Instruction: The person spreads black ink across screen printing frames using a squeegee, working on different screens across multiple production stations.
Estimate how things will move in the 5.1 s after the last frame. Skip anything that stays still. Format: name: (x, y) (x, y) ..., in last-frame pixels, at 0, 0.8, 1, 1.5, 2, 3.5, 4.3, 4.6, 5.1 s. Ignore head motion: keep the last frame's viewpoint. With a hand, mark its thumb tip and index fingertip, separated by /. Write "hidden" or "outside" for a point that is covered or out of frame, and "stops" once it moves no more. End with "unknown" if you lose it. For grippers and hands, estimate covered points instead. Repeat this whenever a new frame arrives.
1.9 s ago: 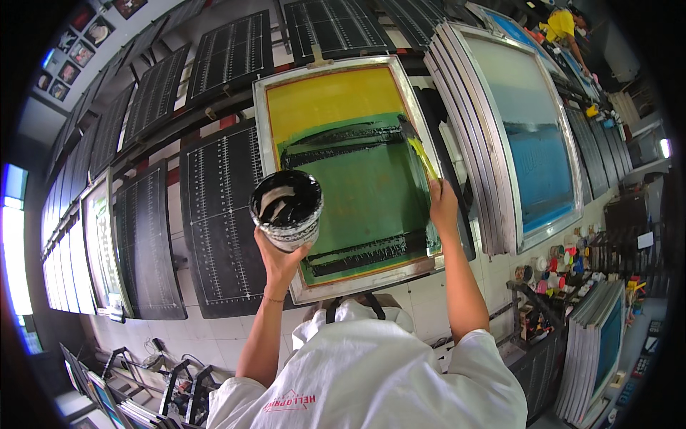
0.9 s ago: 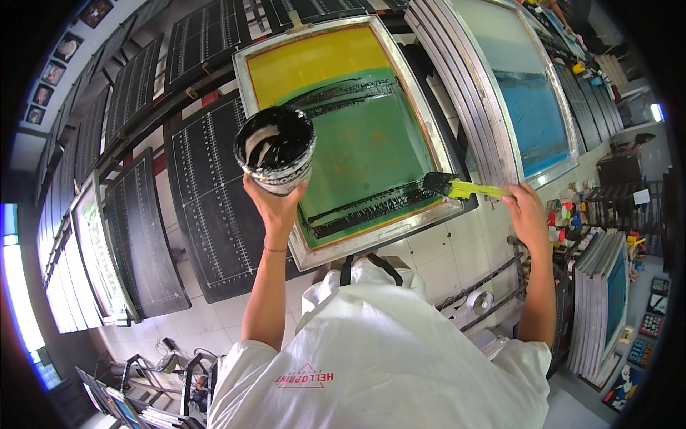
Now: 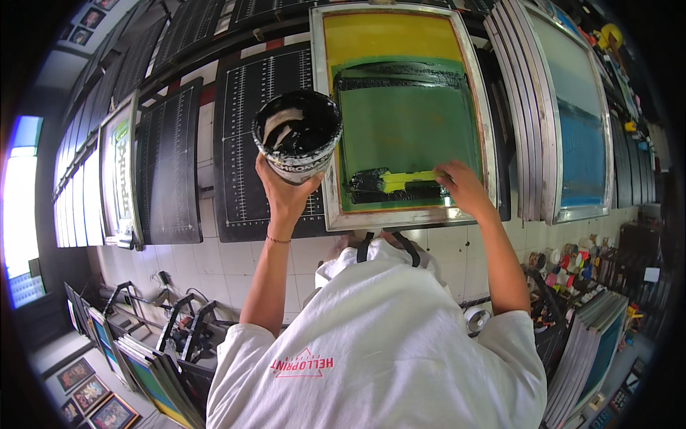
white tub of black ink: (297, 135) (352, 116) (334, 119) (314, 126) (302, 133) (324, 132) (338, 135) (362, 131) (321, 133)
yellow-green ink spatula: (397, 179) (491, 156) (516, 187) (494, 191) (409, 192) (505, 186) (455, 154) (445, 160) (511, 195)
left hand: (321, 173)/(272, 145) (359, 153)/(321, 119) (347, 156)/(306, 125) (333, 165)/(293, 136) (323, 169)/(280, 143) (343, 169)/(303, 138) (341, 176)/(303, 136) (360, 171)/(326, 128) (338, 170)/(293, 139)
right hand: (442, 178)/(441, 170) (542, 184)/(539, 167) (549, 194)/(548, 184) (528, 191)/(527, 183) (451, 193)/(450, 185) (536, 191)/(536, 185) (511, 175)/(510, 161) (514, 193)/(507, 175) (539, 200)/(539, 193)

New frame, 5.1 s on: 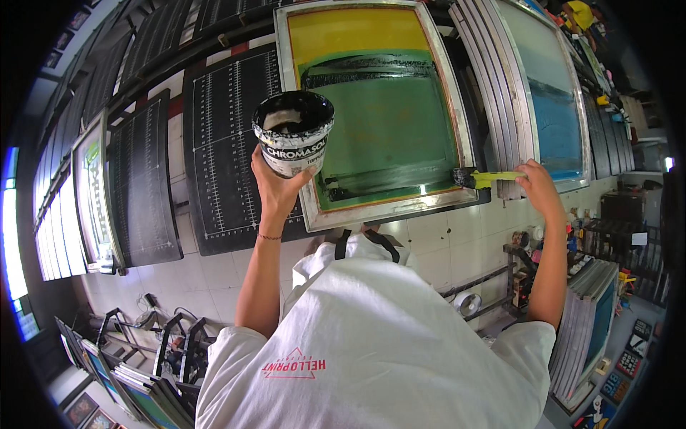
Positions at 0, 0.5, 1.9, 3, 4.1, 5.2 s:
white tub of black ink: (293, 133) (273, 137) (263, 124) (243, 147) (314, 92) (270, 141)
yellow-green ink spatula: (490, 177) (385, 192) (400, 193) (314, 92) (423, 154) (397, 98)
left hand: (313, 169)/(265, 142) (296, 173)/(250, 149) (284, 155)/(244, 135) (266, 181)/(225, 158) (325, 132)/(280, 97) (302, 171)/(252, 154)
right hand: (518, 178)/(517, 172) (423, 189)/(425, 181) (439, 203)/(443, 193) (318, 99)/(335, 109) (478, 182)/(467, 201) (400, 132)/(407, 125)

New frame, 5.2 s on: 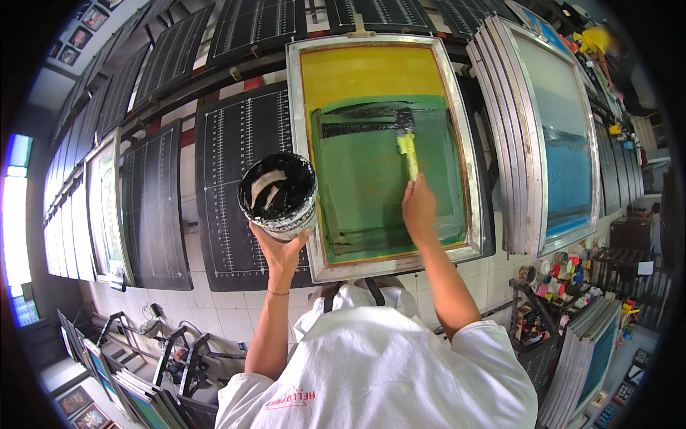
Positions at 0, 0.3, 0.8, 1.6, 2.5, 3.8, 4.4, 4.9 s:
white tub of black ink: (279, 195) (266, 203) (291, 177) (295, 151) (265, 202) (283, 165) (274, 192) (317, 153)
yellow-green ink spatula: (408, 147) (353, 150) (366, 138) (456, 127) (350, 132) (473, 243) (463, 99) (404, 197)
left hand: (309, 228)/(260, 205) (296, 234)/(249, 213) (305, 212)/(258, 184) (318, 183)/(287, 161) (293, 235)/(255, 209) (307, 199)/(270, 172) (304, 227)/(256, 201) (324, 199)/(272, 152)
right hand: (409, 183)/(417, 176) (362, 187)/(368, 178) (398, 190)/(394, 185) (493, 180)/(491, 166) (363, 163)/(368, 170) (481, 268)/(488, 263) (471, 105)/(477, 116) (463, 214)/(442, 233)

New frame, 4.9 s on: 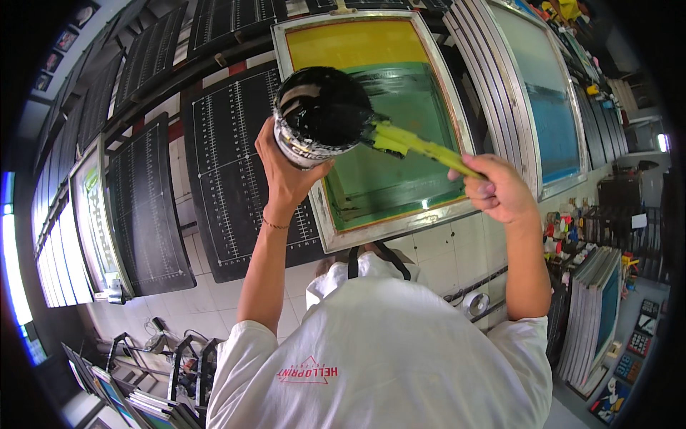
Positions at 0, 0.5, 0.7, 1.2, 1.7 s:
white tub of black ink: (319, 116) (269, 135) (261, 144) (242, 162) (243, 168)
yellow-green ink spatula: (413, 145) (490, 199) (483, 198) (383, 200) (375, 200)
left hand: (329, 161)/(275, 118) (302, 172)/(250, 148) (295, 179)/(246, 157) (282, 193)/(227, 176) (280, 198)/(226, 178)
right hand: (471, 153)/(454, 174) (516, 213)/(517, 205) (510, 210)/(511, 199) (418, 202)/(412, 189) (411, 214)/(410, 200)

